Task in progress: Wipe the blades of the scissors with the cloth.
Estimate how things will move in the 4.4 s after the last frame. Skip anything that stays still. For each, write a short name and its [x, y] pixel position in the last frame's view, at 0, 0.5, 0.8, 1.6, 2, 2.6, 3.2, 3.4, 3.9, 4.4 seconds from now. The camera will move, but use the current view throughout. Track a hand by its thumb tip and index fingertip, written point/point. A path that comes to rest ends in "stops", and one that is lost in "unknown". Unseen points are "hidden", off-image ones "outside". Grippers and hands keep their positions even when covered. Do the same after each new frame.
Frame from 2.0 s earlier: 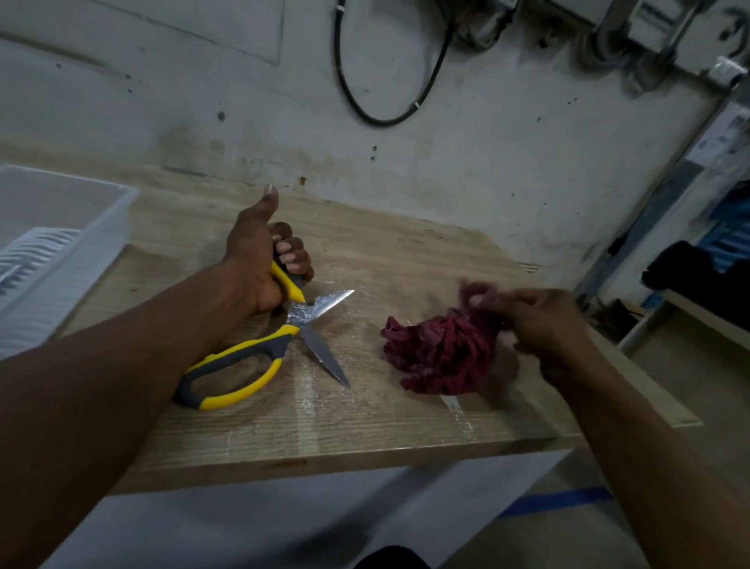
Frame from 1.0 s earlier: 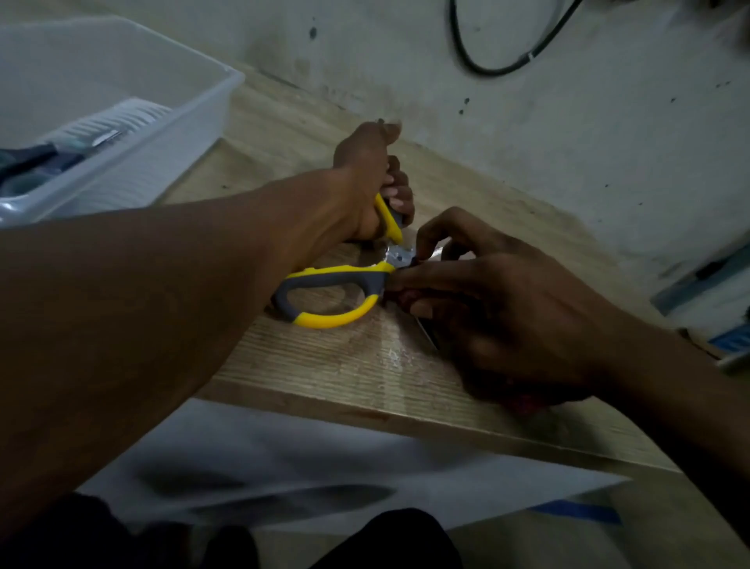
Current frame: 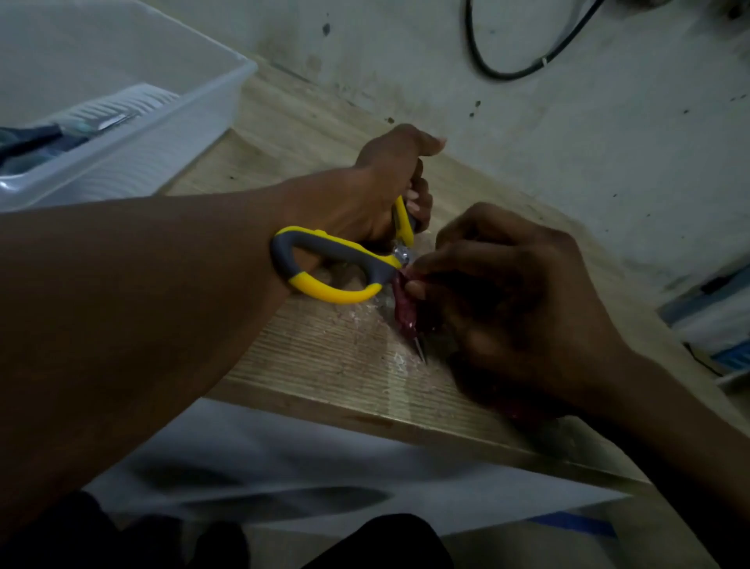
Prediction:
yellow and grey scissors: [398, 258] [399, 259] [397, 260] [390, 262] [381, 264] [376, 263] [369, 262] stops
maroon cloth: [469, 370] [478, 397] [564, 424] [547, 402] [522, 450] [499, 392] [484, 412] [482, 411] [483, 413] [467, 404]
left hand: [442, 150]/[406, 165] [438, 151]/[400, 163] [440, 153]/[401, 163] [438, 154]/[398, 159] [443, 162]/[394, 161] [442, 167]/[403, 167] [440, 162]/[397, 172] [438, 158]/[393, 168] [409, 121]/[422, 168] [412, 124]/[438, 170]
right hand: [421, 286]/[414, 266] [420, 343]/[403, 339] [460, 337]/[447, 340] [469, 265]/[461, 265] [433, 367]/[416, 355] [424, 290]/[411, 272] [422, 323]/[402, 307] [425, 317]/[405, 303] [415, 309]/[405, 294] [410, 300]/[403, 285]

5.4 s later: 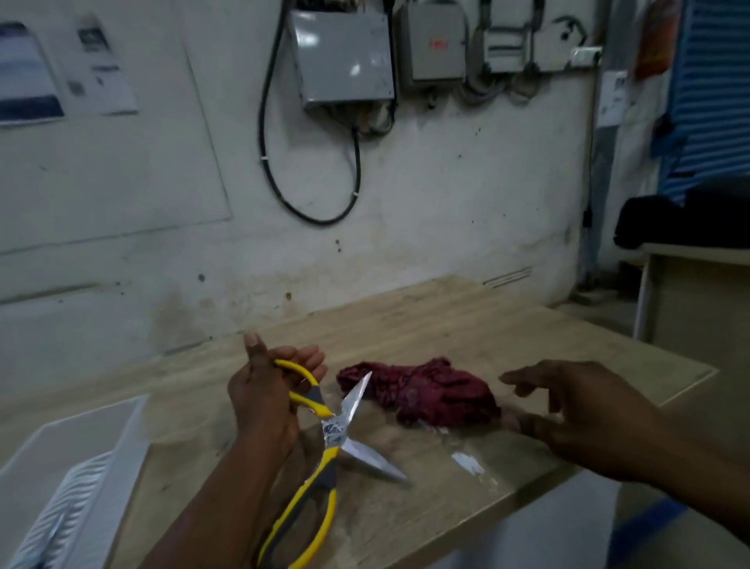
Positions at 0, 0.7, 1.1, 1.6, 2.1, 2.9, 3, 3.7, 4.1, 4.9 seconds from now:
yellow and grey scissors: [333, 436] [356, 455] [355, 453] [348, 457] [344, 457] [339, 458] stops
maroon cloth: [424, 393] [432, 390] [479, 335] [449, 425] [415, 407] [402, 406] [401, 403] [387, 395] [386, 392] [380, 408]
left hand: [257, 333]/[299, 359] [329, 348]/[340, 363] [311, 337]/[330, 360] [299, 337]/[318, 366] [295, 337]/[311, 367] [293, 327]/[306, 363] [292, 327]/[306, 364] [284, 323]/[302, 363] [283, 323]/[302, 361] [265, 326]/[299, 360]
right hand: [501, 424]/[493, 375] [479, 427]/[459, 359] [508, 300]/[506, 294] [434, 401]/[412, 407] [384, 427]/[407, 399] [388, 409]/[381, 400] [384, 402]/[384, 381] [381, 417]/[363, 379] [382, 417]/[364, 371] [363, 431]/[360, 387]

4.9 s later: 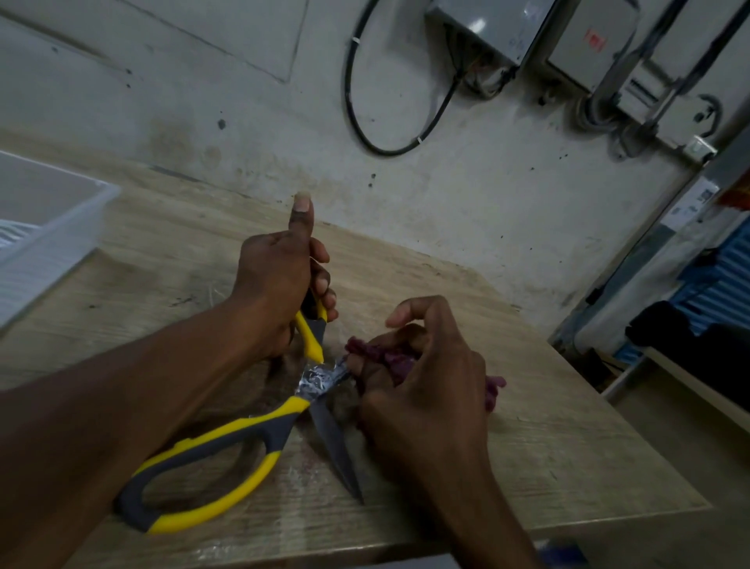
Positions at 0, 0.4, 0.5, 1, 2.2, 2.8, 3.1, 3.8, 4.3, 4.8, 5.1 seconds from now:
yellow and grey scissors: [311, 387] [309, 385] [309, 386] [326, 385] [324, 381] [319, 385] [319, 384] [315, 381] [300, 375] stops
maroon cloth: [404, 364] [400, 361] [395, 369] [393, 355] [409, 342] [396, 353] [410, 366] [455, 398] [437, 400] [434, 403] [510, 358]
left hand: [310, 193]/[324, 257] [317, 195]/[332, 257] [318, 197]/[330, 256] [318, 195]/[321, 248] [317, 190]/[323, 245] [309, 191]/[317, 248] [311, 188]/[323, 245] [308, 191]/[320, 248] [303, 192]/[310, 244] stops
right hand: [364, 376]/[393, 327] [356, 370]/[392, 338] [352, 367]/[391, 338] [349, 373]/[389, 338] [376, 362]/[401, 310] [349, 371]/[376, 298] [380, 334]/[425, 251] [454, 300]/[446, 298] [529, 365]/[531, 370] [460, 402]/[471, 416] [573, 328]/[548, 315]

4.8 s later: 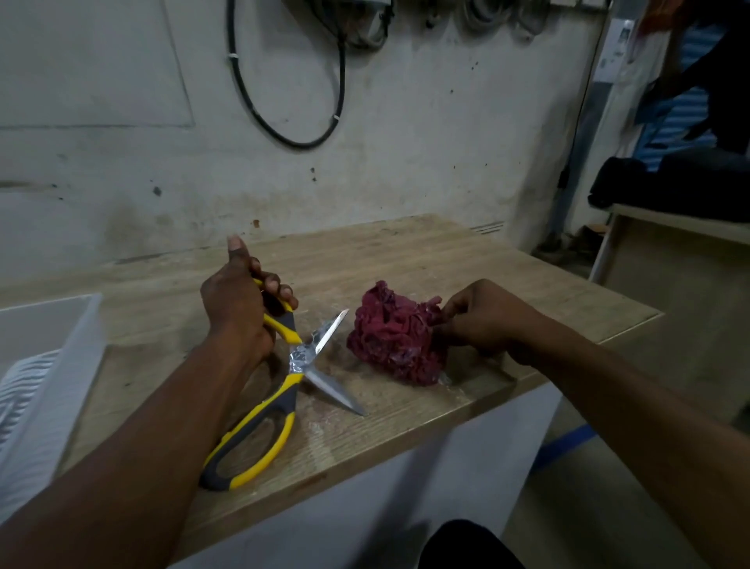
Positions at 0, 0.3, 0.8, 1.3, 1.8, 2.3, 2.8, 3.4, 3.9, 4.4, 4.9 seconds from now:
maroon cloth: [398, 336] [434, 278] [428, 310] [449, 378] [440, 372] [432, 336] [351, 365] [364, 342] [356, 329] [350, 332] [360, 325]
right hand: [424, 326]/[438, 332] [478, 233]/[459, 231] [455, 299]/[448, 293] [474, 336]/[481, 337] [472, 367]/[470, 348] [420, 308]/[415, 291] [361, 369]/[349, 369] [343, 351]/[341, 333] [362, 349]/[340, 309] [355, 359]/[325, 318] [358, 357]/[325, 318]

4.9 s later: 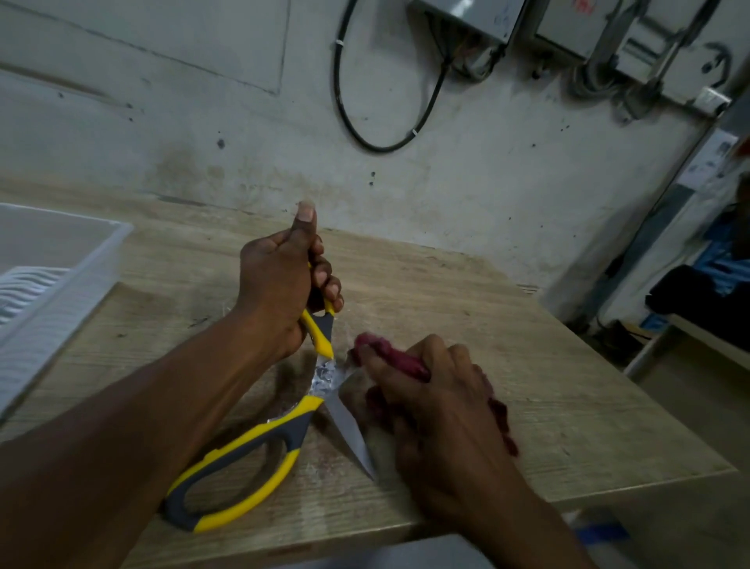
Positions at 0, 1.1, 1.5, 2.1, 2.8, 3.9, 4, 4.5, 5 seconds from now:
yellow and grey scissors: [322, 382] [320, 381] [319, 382] [319, 384] [319, 385] [341, 388] [346, 390] [329, 381] [321, 382]
maroon cloth: [405, 368] [430, 360] [427, 360] [407, 370] [422, 352] [420, 338] [425, 337] [425, 316] [478, 373]
left hand: [311, 202]/[318, 255] [314, 206]/[318, 256] [312, 206]/[317, 256] [311, 203]/[316, 255] [309, 203]/[314, 255] [332, 183]/[340, 249] [334, 184]/[342, 250] [322, 175]/[330, 239] [311, 190]/[318, 247]
right hand: [385, 401]/[362, 341] [411, 395]/[382, 329] [411, 397]/[383, 329] [376, 402]/[352, 348] [392, 384]/[365, 327] [432, 402]/[388, 336] [434, 406]/[390, 336] [415, 368]/[372, 318] [474, 368]/[440, 319]

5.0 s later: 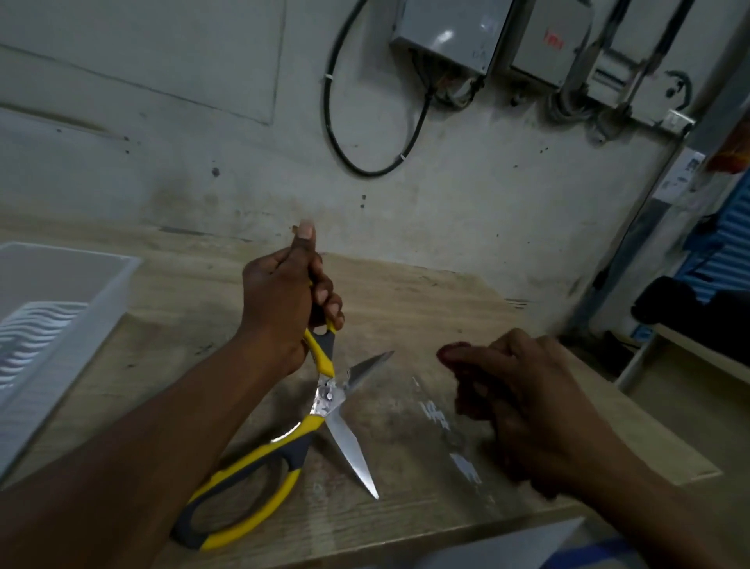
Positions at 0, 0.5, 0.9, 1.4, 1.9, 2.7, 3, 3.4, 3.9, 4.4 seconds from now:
maroon cloth: [471, 387] [399, 397] [377, 398] [371, 391] [404, 398] [444, 419] [451, 417] [457, 435] [403, 417] [377, 411]
left hand: [310, 221]/[318, 274] [309, 233]/[315, 280] [308, 236]/[315, 283] [309, 236]/[315, 281] [306, 235]/[314, 280] [305, 230]/[315, 278] [306, 230]/[314, 278] [304, 229]/[313, 276] [306, 230]/[314, 277] [312, 230]/[320, 275]
right hand: [468, 383]/[434, 337] [365, 396]/[366, 363] [345, 436]/[326, 400] [353, 390]/[336, 360] [383, 396]/[364, 365] [340, 430]/[324, 395] [333, 430]/[321, 390] [335, 465]/[311, 400] [347, 411]/[340, 381] [351, 408]/[339, 387]

